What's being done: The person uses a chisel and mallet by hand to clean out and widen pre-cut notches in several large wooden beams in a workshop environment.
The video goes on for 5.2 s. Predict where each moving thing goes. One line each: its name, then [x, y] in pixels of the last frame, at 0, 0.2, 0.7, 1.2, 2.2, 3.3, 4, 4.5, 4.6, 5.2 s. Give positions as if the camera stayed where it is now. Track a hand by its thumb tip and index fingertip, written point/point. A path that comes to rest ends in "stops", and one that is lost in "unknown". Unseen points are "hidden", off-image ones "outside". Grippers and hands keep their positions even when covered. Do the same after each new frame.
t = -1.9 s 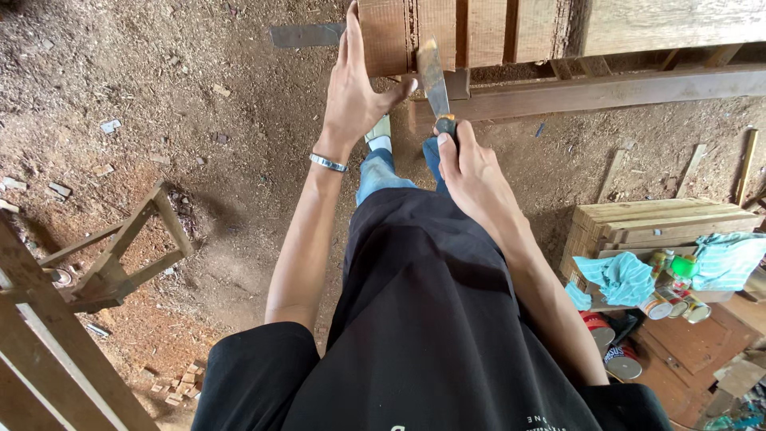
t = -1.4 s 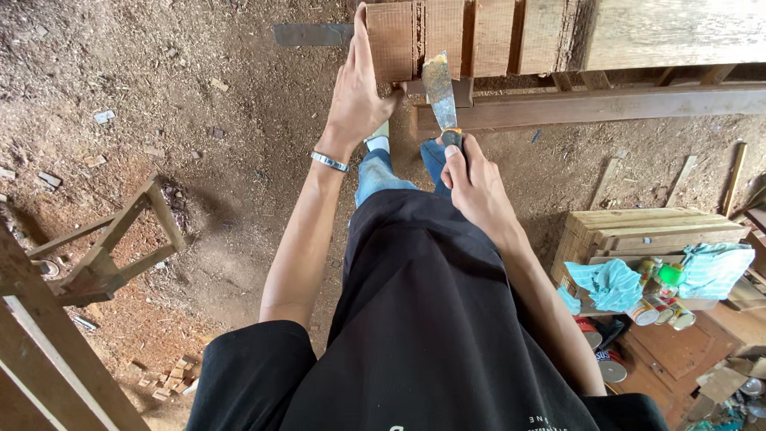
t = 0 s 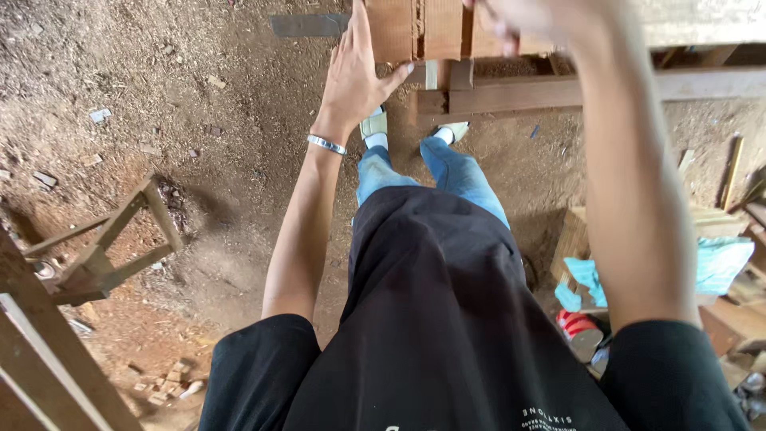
putty knife with black and orange handle: hidden [471, 13] [458, 18] [444, 17] [437, 18] outside [301, 11] [301, 4] [292, 11] outside
left hand: [408, 71]/outside [408, 75]/outside [406, 72]/outside [406, 76]/outside [398, 83]/outside outside outside outside/[326, 5] outside/[314, 15] outside/[396, 1]

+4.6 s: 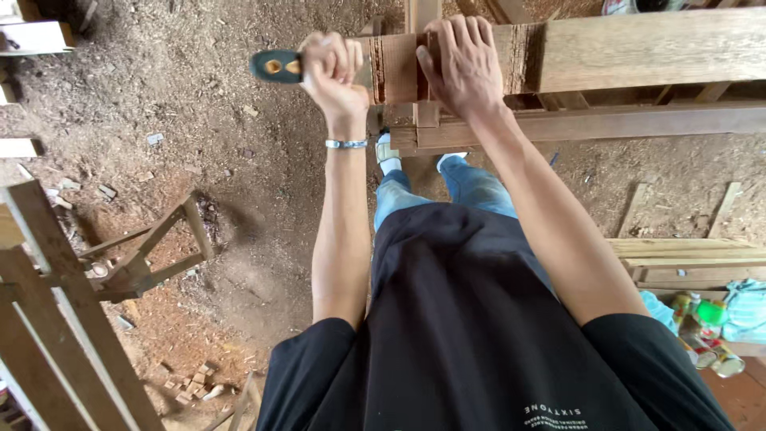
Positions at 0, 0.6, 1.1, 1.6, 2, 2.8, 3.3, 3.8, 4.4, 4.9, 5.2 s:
putty knife with black and orange handle: [311, 67] [395, 55] [392, 56] [312, 40] [234, 105] [337, 7] [305, 32] [303, 10] [302, 98] [323, 92] [350, 72]
left hand: [318, 36]/[330, 69] [416, 40]/[403, 56] [403, 35]/[395, 43] [303, 30]/[319, 53] [219, 80]/[250, 99] outside outside/[328, 28] outside/[312, 2] [304, 71]/[308, 95] [337, 67]/[340, 93] [371, 54]/[373, 70]
right hand: [422, 45]/[434, 30] [436, 47]/[434, 32] [435, 39]/[439, 26] [432, 36]/[436, 25] [430, 38]/[435, 29] [429, 37]/[439, 26] [426, 44]/[438, 34] [423, 43]/[434, 33] [373, 96]/[377, 31] unknown

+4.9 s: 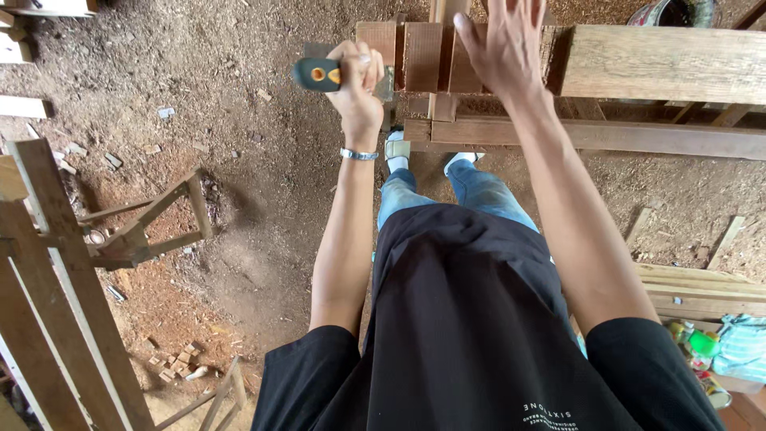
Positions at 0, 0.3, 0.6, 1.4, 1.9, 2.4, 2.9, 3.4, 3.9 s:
putty knife with black and orange handle: [341, 77] [369, 60] [378, 63] [403, 86] [310, 72] [372, 46] [327, 65] [363, 37] [393, 52]
left hand: [358, 54]/[358, 79] [392, 44]/[393, 60] [387, 50]/[385, 61] [426, 63]/[414, 81] [315, 50]/[325, 72] [394, 29]/[395, 51] [312, 39]/[328, 60] [382, 16]/[385, 41] [413, 32]/[412, 52]

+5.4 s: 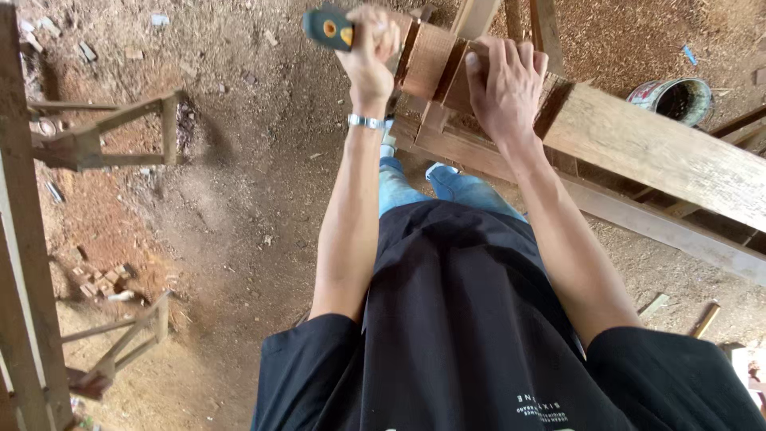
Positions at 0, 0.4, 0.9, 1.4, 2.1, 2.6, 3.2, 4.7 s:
putty knife with black and orange handle: [353, 36] [358, 28] [342, 33] [361, 88] [642, 134] [606, 99] [605, 129] [566, 86]
left hand: [375, 13]/[382, 33] [381, 1]/[387, 28] [352, 11]/[363, 40] [375, 61]/[393, 73] [545, 135]/[552, 103] [515, 74]/[507, 57] [516, 103]/[511, 90] [498, 50]/[500, 50]
right hand: [476, 53]/[485, 43] [478, 53]/[488, 43] [475, 54]/[487, 47] [480, 58]/[492, 43] [653, 121]/[653, 121] [610, 60]/[605, 87] [627, 101]/[617, 126] [557, 61]/[546, 84]

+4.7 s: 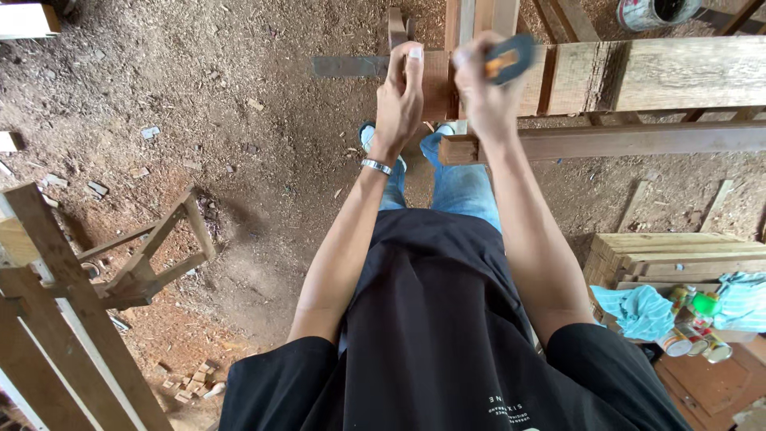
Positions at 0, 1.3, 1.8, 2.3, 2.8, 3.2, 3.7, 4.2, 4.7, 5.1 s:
putty knife with black and orange handle: [491, 69] [498, 80] [535, 81] [542, 91] [565, 141] [547, 103] [502, 36] [534, 31] [510, 66] [510, 112]
left hand: [414, 55]/[417, 50] [410, 54]/[420, 55] [411, 53]/[418, 53] [431, 59]/[416, 32] [452, 147]/[438, 143] [416, 67]/[393, 35] [415, 46]/[408, 37] [409, 47]/[406, 39] stops
right hand: [470, 50]/[471, 74] [496, 56]/[485, 71] [564, 49]/[532, 82] [536, 63]/[520, 88] [553, 117]/[547, 137] [535, 73]/[526, 99] [489, 6]/[475, 24] [534, 5]/[504, 32] [508, 52]/[495, 62] [519, 137]/[537, 113]

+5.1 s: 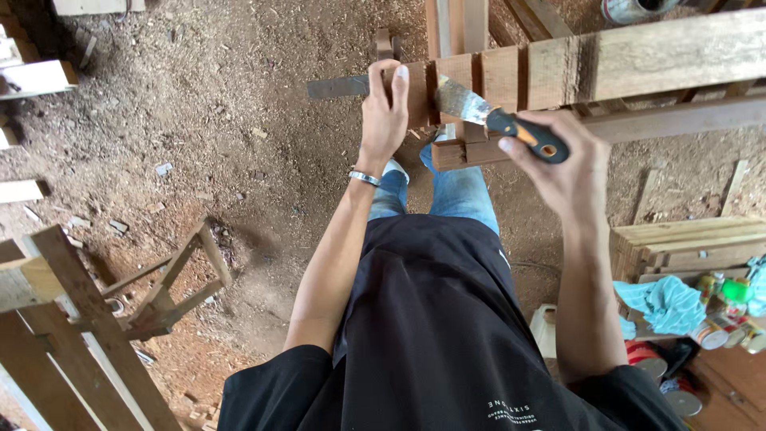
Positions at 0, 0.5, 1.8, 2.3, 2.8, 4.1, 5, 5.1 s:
putty knife with black and orange handle: [497, 119] [452, 165] [445, 175] [436, 166] [438, 162] [438, 155] [438, 151] [444, 164]
left hand: [400, 72]/[395, 68] [398, 76]/[394, 74] [396, 78]/[392, 74] [386, 75]/[391, 70] [381, 74]/[393, 68] [382, 87]/[392, 80] stops
right hand: [508, 141]/[523, 117] [447, 188]/[460, 180] [437, 197]/[451, 184] [433, 179]/[440, 173] [436, 175]/[444, 166] [437, 160]/[453, 163] [439, 160]/[448, 171] [444, 172]/[448, 180]

